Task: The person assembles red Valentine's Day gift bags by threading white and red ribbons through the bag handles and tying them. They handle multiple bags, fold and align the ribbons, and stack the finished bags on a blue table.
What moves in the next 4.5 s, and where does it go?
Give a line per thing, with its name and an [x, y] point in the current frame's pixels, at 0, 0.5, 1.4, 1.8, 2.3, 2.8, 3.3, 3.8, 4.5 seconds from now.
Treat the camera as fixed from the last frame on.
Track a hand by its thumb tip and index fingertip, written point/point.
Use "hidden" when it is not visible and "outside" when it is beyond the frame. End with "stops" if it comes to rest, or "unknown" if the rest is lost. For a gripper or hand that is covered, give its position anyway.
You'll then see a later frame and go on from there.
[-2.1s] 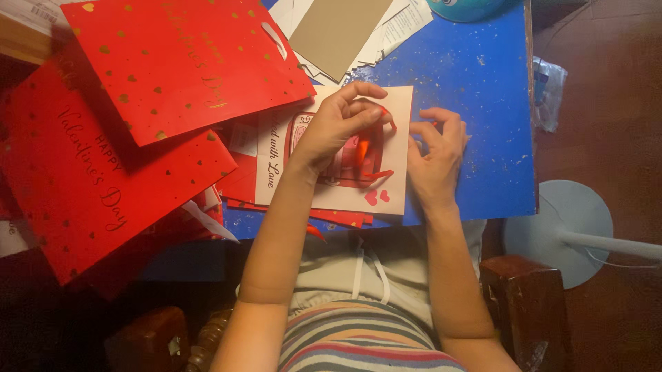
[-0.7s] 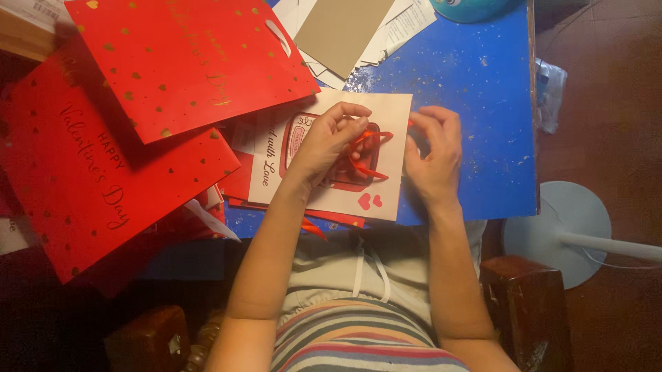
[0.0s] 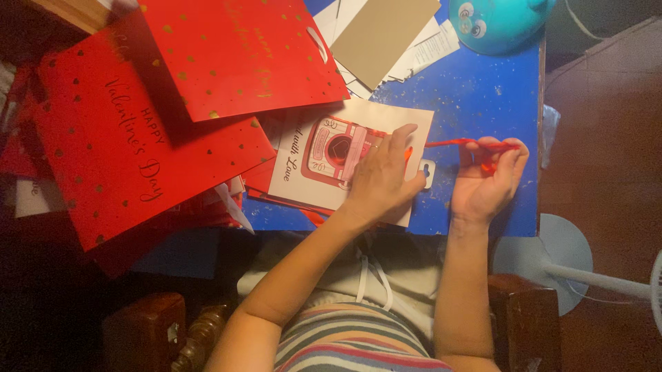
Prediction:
white gift bag with pink print: [350, 157] [316, 155] [319, 152] [262, 149] [269, 139] [291, 97] hidden hidden hidden
red ribbon: [463, 144] [378, 138] [380, 155] hidden hidden hidden hidden hidden hidden
red Valentine's Day gift bag: [246, 50] [246, 50] [347, 34] [356, 152] [359, 160] [391, 149] [484, 110] [476, 101] [514, 130]
red Valentine's Day gift bag: hidden hidden hidden hidden hidden hidden [360, 202] [360, 202] [354, 147]
left hand: [422, 173]/[410, 122] [376, 144]/[372, 116] [350, 178]/[337, 142] [344, 198]/[290, 133] [370, 148]/[354, 88] [401, 123]/[403, 77] [393, 119]/[365, 94] [369, 222]/[347, 154] [378, 223]/[386, 171]
right hand: [520, 146]/[511, 141] [385, 173]/[382, 149] [406, 85]/[399, 52] [397, 211]/[385, 176] [358, 259]/[350, 230] [396, 249]/[390, 212] [481, 174]/[544, 142] [518, 143]/[560, 144] [592, 191]/[588, 164]

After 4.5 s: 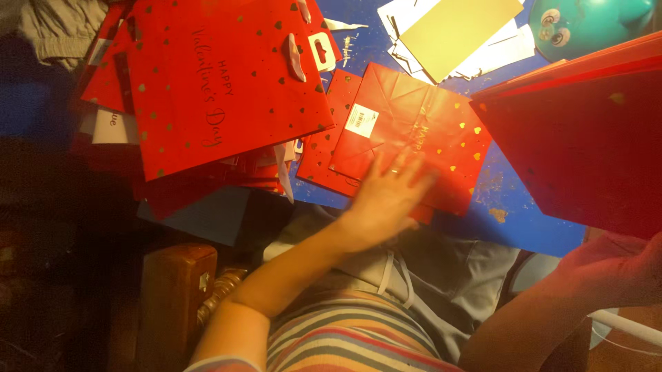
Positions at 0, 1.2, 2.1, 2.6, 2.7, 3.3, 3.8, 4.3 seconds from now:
red Valentine's Day gift bag: [584, 150] [556, 130] [437, 108] stops
red Valentine's Day gift bag: [414, 139] [444, 143] [506, 152] stops
white ribbon: hidden hidden hidden hidden hidden outside [279, 13] [370, 58]
pile of red gift bags: [222, 91] [222, 91] [222, 91] [183, 71] [181, 73] [160, 76] [166, 82] [165, 82]
red gift bag with gold hearts: [323, 150] [367, 134] [366, 113] [365, 99] stops
left hand: [413, 223]/[432, 171] [445, 187]/[448, 168] [343, 133]/[332, 74] [274, 94]/[263, 36] [283, 94]/[268, 40] [271, 121]/[239, 68] [296, 132]/[266, 62] [298, 139]/[267, 68]
right hand: outside [615, 199]/[650, 193] [358, 70]/[355, 48] [284, 128]/[279, 86] [294, 111]/[295, 69] [262, 137]/[254, 79] [296, 34]/[264, 7] [419, 69]/[420, 67]

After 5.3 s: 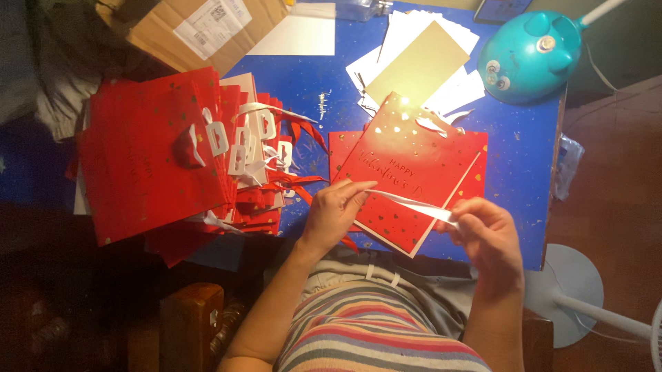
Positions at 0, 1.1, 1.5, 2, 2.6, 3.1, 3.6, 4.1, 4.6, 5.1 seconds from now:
red Valentine's Day gift bag: [471, 178] [471, 178] [471, 178] [471, 178] [471, 178] [459, 186] [446, 194] [442, 199] stops
white ribbon: [414, 206] [404, 200] [430, 209] [479, 224] [473, 265] [468, 258] [443, 266] [433, 261] [418, 260] [420, 218]
left hand: [366, 193]/[373, 182] [392, 208]/[394, 200] [422, 228]/[425, 219] [439, 249]/[440, 244] [427, 274]/[433, 272] [461, 223]/[468, 211] [453, 237]/[442, 212] [427, 227]/[426, 214] [425, 229]/[425, 219] [424, 223]/[422, 202]
right hand: [463, 217]/[456, 215] [414, 221]/[408, 207] [447, 216]/[437, 208] [485, 222]/[481, 211] [488, 225]/[487, 214] [483, 214]/[485, 211] [460, 224]/[458, 218] [444, 230]/[447, 225] [432, 232]/[434, 229] [436, 229]/[436, 225]

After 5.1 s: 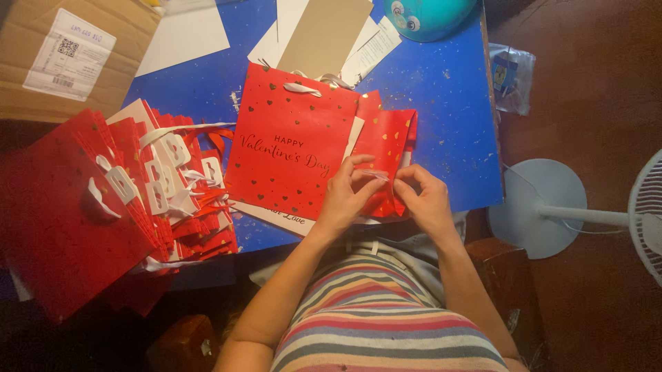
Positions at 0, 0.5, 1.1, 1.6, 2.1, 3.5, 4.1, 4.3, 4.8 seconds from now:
white ribbon: [372, 178] [371, 169] [370, 176] [372, 161] [352, 159] [309, 160] [319, 192] [357, 189] [380, 184]
left hand: [379, 181]/[373, 161] [369, 166]/[367, 165] [379, 178]/[376, 175] [384, 187]/[375, 153] [357, 165]/[341, 139] [223, 146]/[243, 128] [305, 150]/[314, 139] [371, 152]/[381, 156] [392, 155]/[386, 164]
right hand: [397, 182]/[397, 178] [396, 181]/[398, 178] [398, 182]/[397, 178] [400, 182]/[398, 178] [400, 183]/[399, 179] [398, 167]/[400, 162] [400, 163]/[403, 144] [405, 159]/[407, 132] [404, 161]/[409, 133]

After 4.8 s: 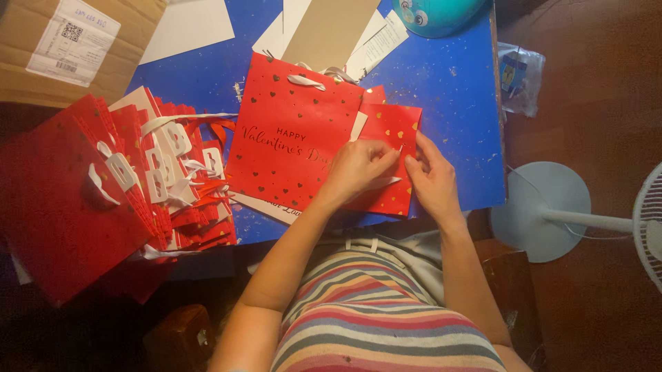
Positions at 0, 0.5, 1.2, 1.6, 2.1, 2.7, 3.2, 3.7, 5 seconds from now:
white ribbon: [383, 182] [382, 182] [375, 182] [378, 181] [391, 147] [393, 143] [391, 146] [385, 149] [454, 129]
left hand: [396, 153]/[389, 162] [396, 144]/[391, 156] [400, 142]/[388, 157] [400, 145]/[392, 141] [397, 150]/[399, 132] [386, 137]/[396, 127] [380, 149]/[393, 128] [366, 150]/[377, 113] [399, 157]/[393, 134]
right hand: [408, 159]/[414, 131] [407, 159]/[410, 135] [418, 137]/[414, 134] [419, 140]/[419, 125] [438, 132]/[436, 130] [439, 134]/[441, 124] [443, 134]/[439, 127] [433, 140]/[441, 116] [464, 147]/[510, 125]

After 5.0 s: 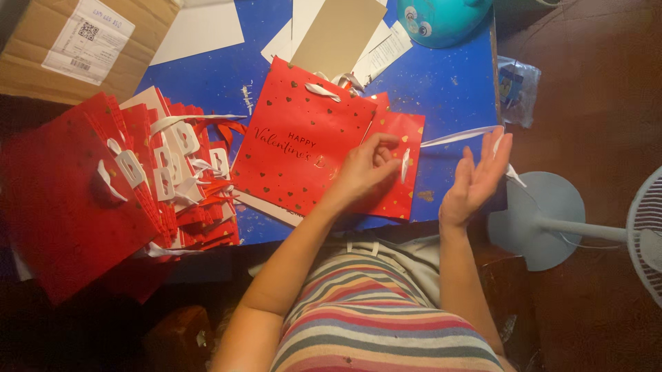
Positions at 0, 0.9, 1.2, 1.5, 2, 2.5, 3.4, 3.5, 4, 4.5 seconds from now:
white gift bag with pink print: [269, 209] [269, 209] [269, 209] [269, 209] [324, 219] [340, 233] hidden hidden hidden hidden
red Valentine's Day gift bag: [303, 139] [303, 139] [303, 139] [303, 139] [326, 144] [359, 155] [369, 96] [346, 101] [341, 120] [359, 124]
red Valentine's Day gift bag: [383, 167] [396, 162] [388, 164] [386, 157] [405, 141] [417, 91] [376, 50] [334, 61] hidden hidden
white ribbon: [455, 136] [402, 149] [378, 154] [380, 149] [425, 137] hidden hidden hidden hidden hidden
left hand: [401, 163]/[395, 140] [393, 183]/[398, 137] [367, 169]/[364, 127] [375, 165]/[369, 126] [303, 113]/[264, 72] [321, 105]/[323, 89] [299, 118]/[267, 89] [295, 114]/[261, 79] [297, 133]/[317, 80] [313, 141]/[332, 86]
right hand: [465, 154]/[510, 133] [385, 183]/[390, 178] [391, 183]/[388, 175] [384, 198]/[439, 126] [418, 174]/[440, 124] [442, 113]/[428, 88] [456, 95]/[431, 67] [419, 96]/[402, 77] [378, 123]/[376, 82] [382, 140]/[385, 107]

